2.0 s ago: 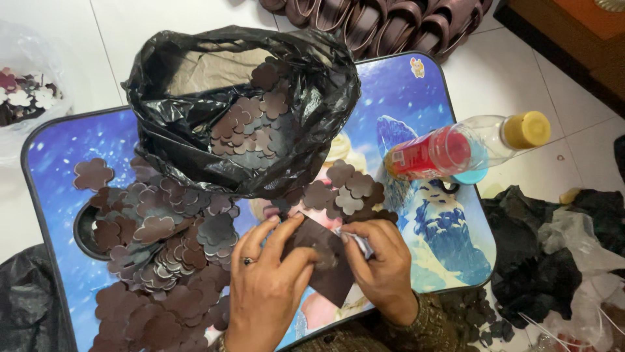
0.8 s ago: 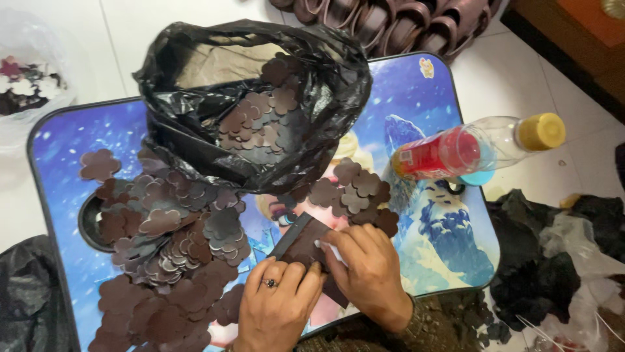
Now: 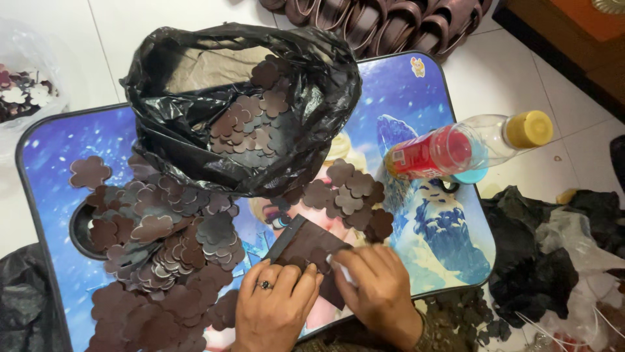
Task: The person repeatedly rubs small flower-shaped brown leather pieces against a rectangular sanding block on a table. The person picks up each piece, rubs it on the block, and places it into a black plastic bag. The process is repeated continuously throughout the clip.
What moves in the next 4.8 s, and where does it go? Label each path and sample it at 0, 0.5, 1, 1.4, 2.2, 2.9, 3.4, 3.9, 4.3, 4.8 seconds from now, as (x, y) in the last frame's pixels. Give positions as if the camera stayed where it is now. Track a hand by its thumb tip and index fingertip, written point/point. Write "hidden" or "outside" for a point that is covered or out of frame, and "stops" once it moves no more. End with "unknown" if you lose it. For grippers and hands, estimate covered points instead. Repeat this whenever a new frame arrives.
plastic bottle with red label and yellow cap: (468, 146) (468, 146) (468, 146) (463, 148) (433, 188) (456, 155) stops
dark brown rectangular pad: (311, 254) (313, 256) (312, 243) (309, 243) (307, 254) (325, 259) (315, 247) (327, 256) stops
small white cloth wad: (337, 264) (353, 249) (604, 150) (529, 143) (497, 186) (387, 226) (313, 253) (337, 268) (340, 272) (339, 277)
brown leather flower piece: (319, 262) (319, 263) hidden hidden (307, 260) (322, 266) (308, 265) (326, 272) stops
left hand: (318, 278)/(311, 267) (318, 277)/(311, 267) (308, 253)/(304, 245) (300, 252)/(301, 238) (308, 270)/(296, 245) (313, 270)/(303, 255) (312, 270)/(301, 255) (316, 271)/(311, 261) stops
right hand: (336, 271)/(336, 259) (347, 245)/(346, 233) (582, 141)/(610, 122) (517, 138)/(532, 118) (538, 154)/(516, 142) (476, 201)/(482, 196) (326, 260)/(322, 249) (346, 280)/(340, 266) (348, 285)/(342, 272) (347, 282)/(344, 272)

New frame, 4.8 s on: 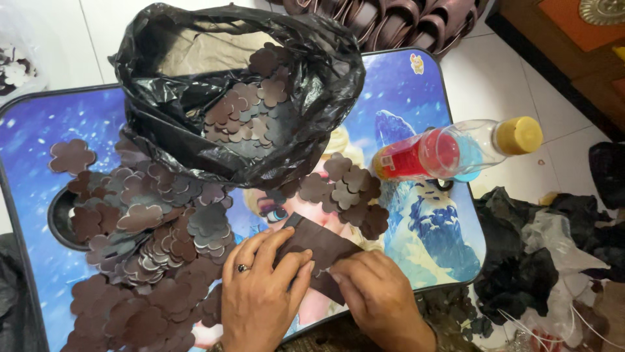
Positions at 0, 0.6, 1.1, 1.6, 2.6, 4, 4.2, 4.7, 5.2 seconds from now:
small white cloth wad: (331, 272) hidden hidden hidden (308, 265) (312, 269) (310, 268) (321, 264) (331, 257)
right hand: (339, 277)/(336, 267) (325, 279)/(323, 269) (323, 275)/(321, 263) (326, 270)/(325, 260) (320, 280)/(311, 264) (320, 277)/(316, 268) (319, 279)/(316, 269) (330, 275)/(327, 265) (336, 276)/(334, 266)

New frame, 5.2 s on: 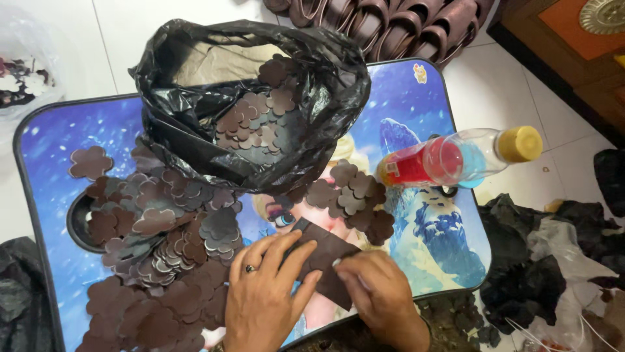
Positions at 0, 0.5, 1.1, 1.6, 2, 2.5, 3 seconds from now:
small white cloth wad: (337, 263) (358, 257) (356, 248) (352, 241) (352, 241) (350, 247) (340, 252)
brown leather flower piece: (320, 266) (327, 263) (245, 205) hidden hidden hidden hidden
brown leather flower piece: hidden hidden hidden hidden hidden (234, 214) (285, 239)
left hand: (317, 275)/(311, 250) (317, 269)/(313, 262) (238, 222)/(229, 201) (233, 208)/(204, 183) (213, 198)/(205, 199) (222, 230)/(216, 208) (252, 246)/(249, 226)
right hand: (342, 281)/(340, 272) (364, 264)/(363, 258) (363, 256)/(363, 248) (358, 251)/(358, 245) (356, 254)/(357, 247) (357, 257)/(356, 248) (349, 261)/(348, 252)

